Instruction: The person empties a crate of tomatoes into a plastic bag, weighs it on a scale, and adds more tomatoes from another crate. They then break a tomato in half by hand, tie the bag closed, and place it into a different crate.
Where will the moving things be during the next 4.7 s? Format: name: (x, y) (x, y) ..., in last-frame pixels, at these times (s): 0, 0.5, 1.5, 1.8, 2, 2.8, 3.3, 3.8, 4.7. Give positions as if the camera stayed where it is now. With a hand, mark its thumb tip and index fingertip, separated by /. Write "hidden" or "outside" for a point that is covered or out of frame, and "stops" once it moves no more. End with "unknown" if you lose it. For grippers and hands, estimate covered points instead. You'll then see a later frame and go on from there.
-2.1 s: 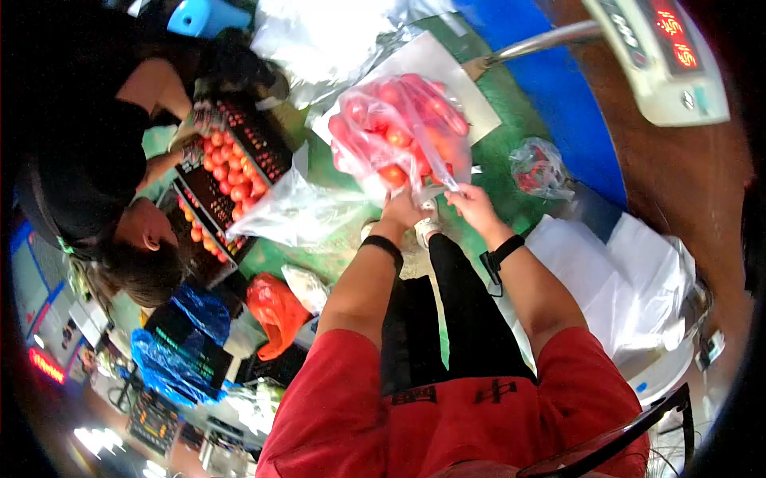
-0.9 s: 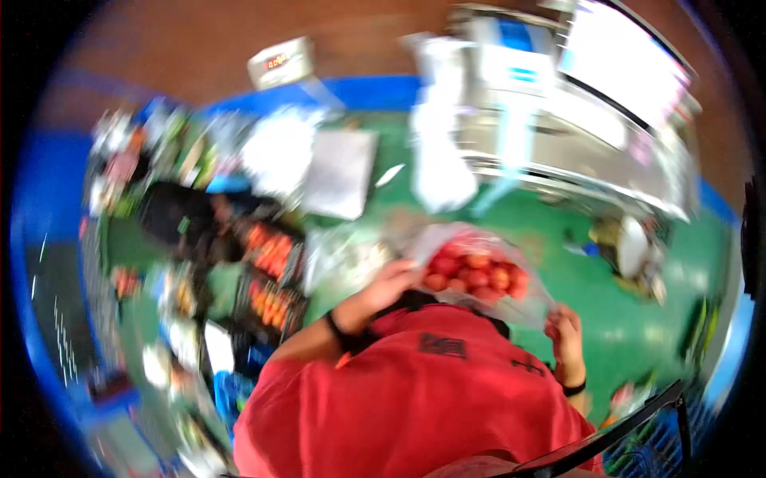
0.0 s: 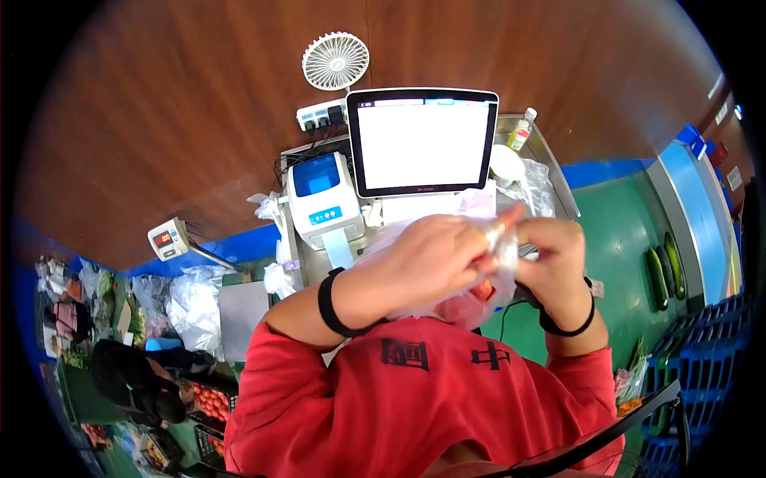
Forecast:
clear bag of tomatoes: (461, 293) (437, 244) (442, 235) (442, 235) (426, 230) (424, 229) (426, 297) (477, 422) outside
small white printed label: hidden hidden hidden hidden hidden (383, 248) (396, 287) (433, 399) outside
left hand: (483, 259)/(517, 202) (371, 258)/(375, 277) (338, 244)/(342, 244) (325, 232)/(326, 235) (325, 240)/(325, 241) (383, 272)/(379, 246) (415, 355)/(406, 349) (525, 443)/(526, 439) (596, 402)/(594, 403)
right hand: (492, 254)/(505, 236) (505, 227)/(509, 229) (487, 193)/(486, 181) (472, 183)/(468, 167) (468, 239)/(454, 221) (465, 239)/(458, 229) (461, 279)/(452, 276) (469, 366)/(450, 368) outside

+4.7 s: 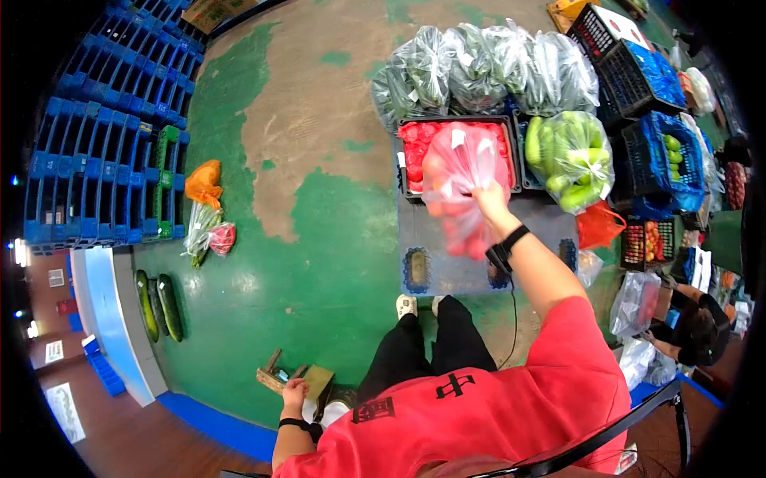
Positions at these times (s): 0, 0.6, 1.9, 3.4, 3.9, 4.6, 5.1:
clear bag of tomatoes: (464, 185) (415, 128) (417, 115) (677, 343) hidden hidden hidden
small white printed label: (458, 137) (437, 115) (453, 120) hidden hidden hidden hidden
left hand: (301, 380)/(302, 375) (384, 165)/(384, 162) (408, 164)/(402, 165) outside unknown
right hand: (474, 187)/(471, 175) (462, 157)/(465, 149) (469, 161)/(477, 154) (522, 369)/(522, 362) outside (635, 475)/(635, 473) (559, 468)/(556, 467)

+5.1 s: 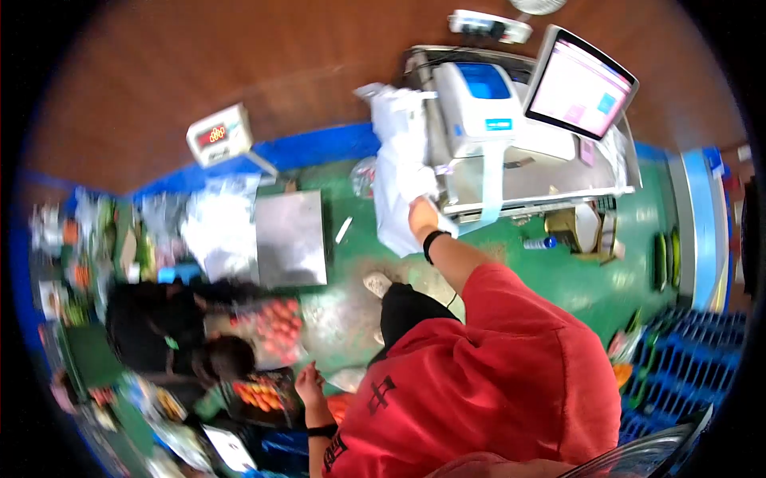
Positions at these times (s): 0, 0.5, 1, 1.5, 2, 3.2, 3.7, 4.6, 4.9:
empty translucent plastic bag: (405, 197) (409, 191) (407, 198) (355, 262) (297, 357) (289, 363) stops
clear bag of red and orange tomatoes: (269, 329) (269, 329) (269, 329) (269, 329) (269, 329) (270, 334) (281, 327) (241, 312) (240, 276)
left hand: (309, 362)/(313, 359) (309, 302)/(315, 297) (303, 321)/(304, 317) (314, 317)/(315, 317) (280, 411)/(279, 416) (271, 376)/(267, 382) (273, 356)/(285, 365) (217, 362)/(219, 359) (222, 337)/(225, 337)
right hand: (412, 201)/(416, 202) (415, 207)/(422, 208) (386, 238)/(390, 240) (321, 332)/(329, 326) (287, 298)/(289, 295) (260, 316)/(264, 315) (271, 317)/(271, 315) (237, 268)/(236, 268) (245, 229)/(245, 229)

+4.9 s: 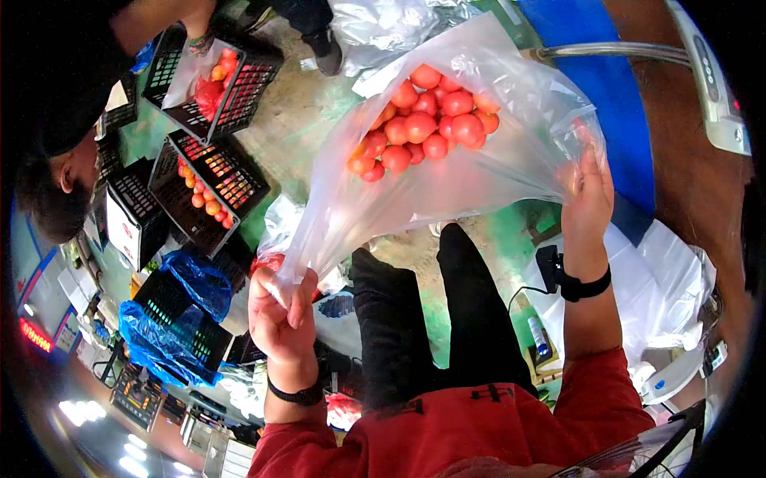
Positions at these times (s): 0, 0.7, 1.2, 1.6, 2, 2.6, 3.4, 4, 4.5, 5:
clear bag of red and orange tomatoes: (425, 125) (468, 110) (480, 103) (476, 102) (463, 105) (455, 95) (458, 98) (459, 100) (457, 103) (456, 109)
red tomato: hidden hidden hidden hidden hidden hidden hidden (471, 146) (457, 147) (452, 145)
left hand: (270, 292)/(279, 291) (364, 142)/(355, 136) (425, 147)/(427, 137) (406, 142)/(399, 126) (408, 132)/(399, 115) (391, 132)/(387, 115) (404, 144)/(394, 127) (415, 149)/(403, 131) (398, 153)/(388, 136) (397, 155)/(391, 141)
right hand: (587, 148)/(573, 125) (573, 117)/(572, 106) (566, 118)/(574, 106) (569, 117)/(578, 100) (527, 150)/(526, 150) (488, 91)/(487, 91) (450, 147)/(451, 128) (473, 152)/(477, 135) (461, 129)/(453, 148) (486, 131)/(484, 122)

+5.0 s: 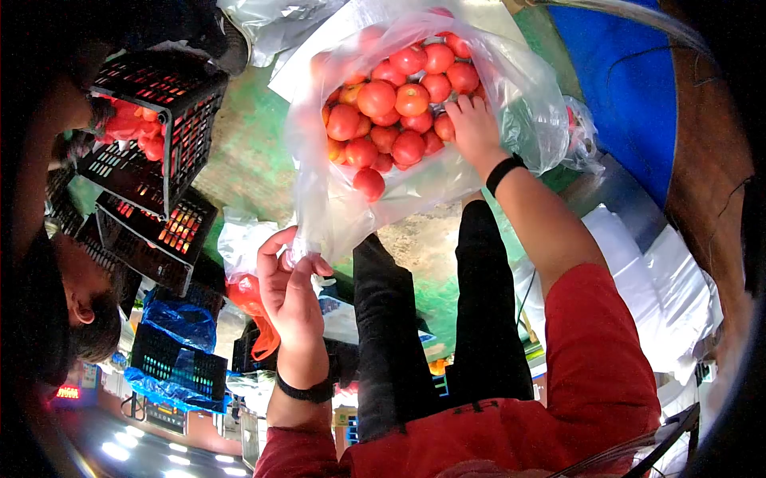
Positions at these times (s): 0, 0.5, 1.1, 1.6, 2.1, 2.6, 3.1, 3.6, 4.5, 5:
clear bag of red and orange tomatoes: (405, 105) (405, 95) (408, 92) (394, 93) (385, 96) (353, 110) (389, 111) (404, 106) (459, 101) (459, 103)
red tomato: hidden (408, 59) (405, 59) (432, 115) hidden hidden hidden hidden hidden hidden
left hand: (303, 257)/(291, 230) (305, 244)/(294, 215) (302, 236)/(290, 209) (257, 249)/(242, 218) (248, 248)/(240, 222) (226, 244)/(217, 220) (270, 237)/(260, 208) (305, 209)/(252, 188) (493, 197)/(495, 198) (314, 204)/(322, 202)
right hand: (455, 121)/(452, 108) (397, 127)/(405, 90) (404, 71)/(408, 43) (439, 90)/(424, 109) (344, 129)/(334, 107) (423, 136)/(428, 104) (472, 88)/(488, 55) (515, 86)/(527, 74) (559, 65)/(546, 56) (565, 79)/(568, 72)

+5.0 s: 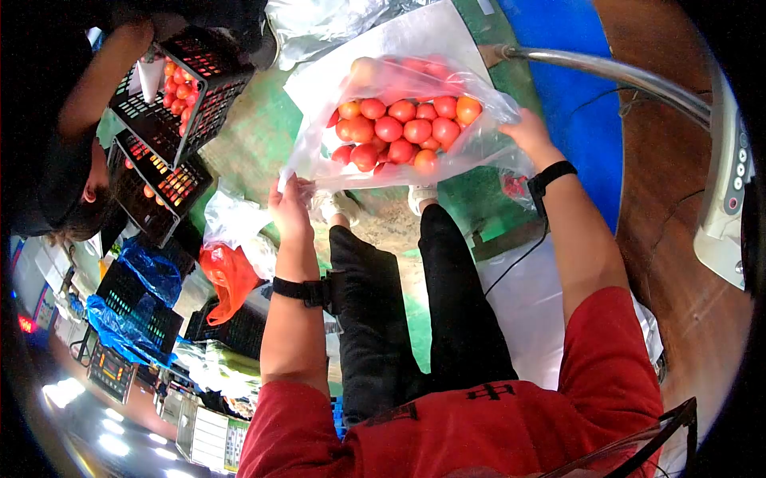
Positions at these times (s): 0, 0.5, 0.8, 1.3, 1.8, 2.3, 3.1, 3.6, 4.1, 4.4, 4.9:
clear bag of red and orange tomatoes: (405, 123) (394, 116) (381, 112) (369, 107) (374, 105) (383, 105) (381, 115) (376, 106) stops
large orange-red tomato: hidden hidden hidden hidden hidden hidden hidden (360, 144) (353, 147) (356, 153) (355, 158)
left hand: (291, 170)/(297, 172) (254, 149)/(263, 152) (243, 130)/(256, 126) (251, 133)/(261, 129) (246, 142)/(253, 136) (255, 135)/(258, 124) (265, 148)/(261, 137) (254, 153)/(252, 146) (256, 154)/(255, 144) (258, 155)/(254, 148) (285, 159)/(254, 139)
right hand: (503, 117)/(511, 112) (482, 114)/(483, 108) (418, 79)/(429, 73) (348, 110)/(361, 103) (345, 118)/(350, 92) (433, 104)/(450, 82) (329, 147)/(326, 135) (352, 158)/(357, 125) (346, 167)/(349, 127) (345, 174)/(350, 136) (346, 177)/(349, 140)

